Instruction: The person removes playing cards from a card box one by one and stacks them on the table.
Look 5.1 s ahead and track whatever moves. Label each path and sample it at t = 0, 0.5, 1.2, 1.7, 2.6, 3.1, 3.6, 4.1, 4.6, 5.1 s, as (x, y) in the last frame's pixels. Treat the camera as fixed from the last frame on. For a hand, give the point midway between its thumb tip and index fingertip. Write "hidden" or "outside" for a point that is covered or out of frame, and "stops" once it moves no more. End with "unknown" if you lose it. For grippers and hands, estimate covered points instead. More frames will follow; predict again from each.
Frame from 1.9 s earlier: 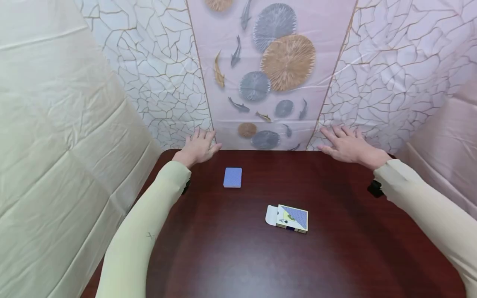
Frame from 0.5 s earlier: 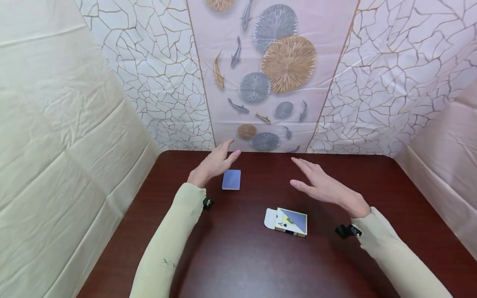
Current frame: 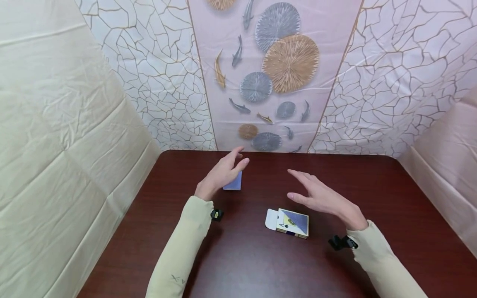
playing card box: (292, 223) (292, 223) (292, 223) (289, 223) (292, 201) (290, 190) (283, 186) (277, 181) (272, 175) (273, 175)
left hand: (251, 154) (257, 161) (271, 174) (274, 187) (278, 182) (276, 178) (276, 177) (273, 174) (271, 169) (272, 170)
right hand: (292, 183) (290, 194) (287, 212) (288, 222) (293, 201) (291, 190) (285, 185) (280, 182) (275, 175) (275, 174)

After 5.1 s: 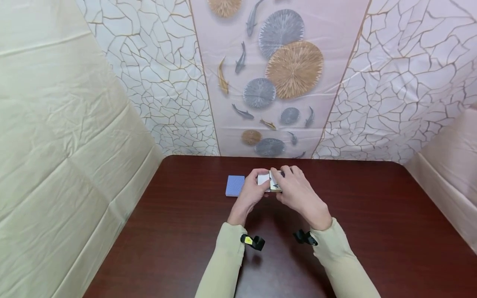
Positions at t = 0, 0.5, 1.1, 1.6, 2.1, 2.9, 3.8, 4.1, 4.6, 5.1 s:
blue-backed playing card: hidden (267, 178) (268, 180) (267, 181) (267, 181) (266, 180) (264, 176) (262, 175) (257, 173) (253, 170)
left hand: (275, 176) (272, 177) (273, 177) (270, 176) (269, 181) (265, 178) (260, 177) (256, 174) (249, 169) (244, 165)

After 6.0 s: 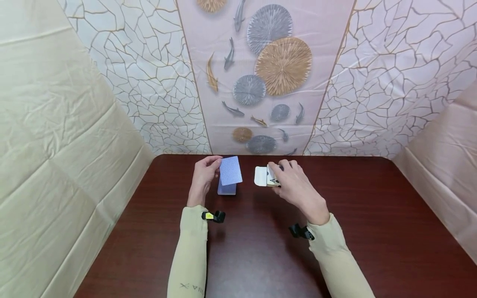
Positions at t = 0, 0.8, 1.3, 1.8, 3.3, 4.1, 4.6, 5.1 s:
blue-backed playing card: (230, 171) (230, 175) (229, 177) (226, 178) (227, 180) (226, 181) (225, 182) (222, 182)
left hand: (227, 159) (228, 162) (228, 163) (226, 165) (226, 171) (226, 173) (224, 172) (221, 166)

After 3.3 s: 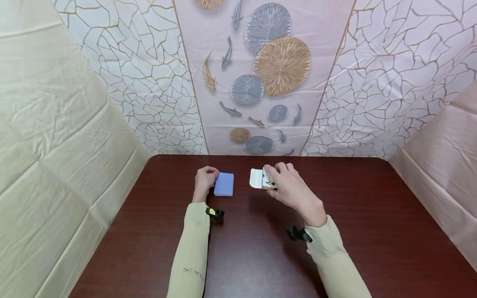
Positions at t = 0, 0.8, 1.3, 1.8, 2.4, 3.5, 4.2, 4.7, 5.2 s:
left hand: (223, 172) (223, 174) (221, 173) (218, 167) (227, 164) (246, 162) (261, 171) (265, 175) (265, 177)

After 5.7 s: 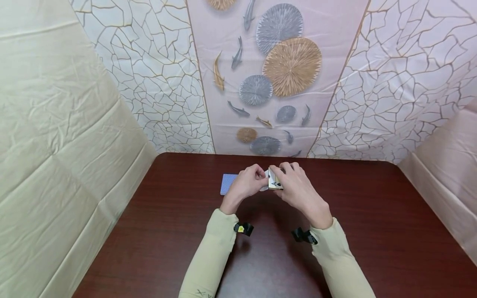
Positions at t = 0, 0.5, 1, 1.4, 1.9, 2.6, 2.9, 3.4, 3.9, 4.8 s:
blue-backed playing card: hidden (266, 176) (265, 176) (264, 177) (265, 175) (266, 172) (264, 171) (262, 170) (259, 169) (252, 162)
left hand: (271, 178) (269, 181) (268, 184) (266, 183) (266, 180) (265, 175) (260, 174) (254, 171) (250, 167) (243, 159)

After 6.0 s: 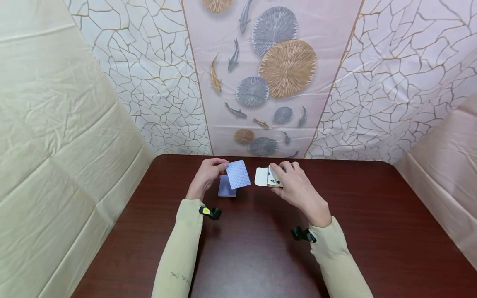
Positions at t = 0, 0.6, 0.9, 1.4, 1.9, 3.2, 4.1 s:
blue-backed playing card: (238, 174) (232, 177) (228, 178) (228, 179) (228, 182) (228, 185) (229, 186)
left hand: (234, 163) (231, 165) (229, 166) (228, 167) (229, 170) stops

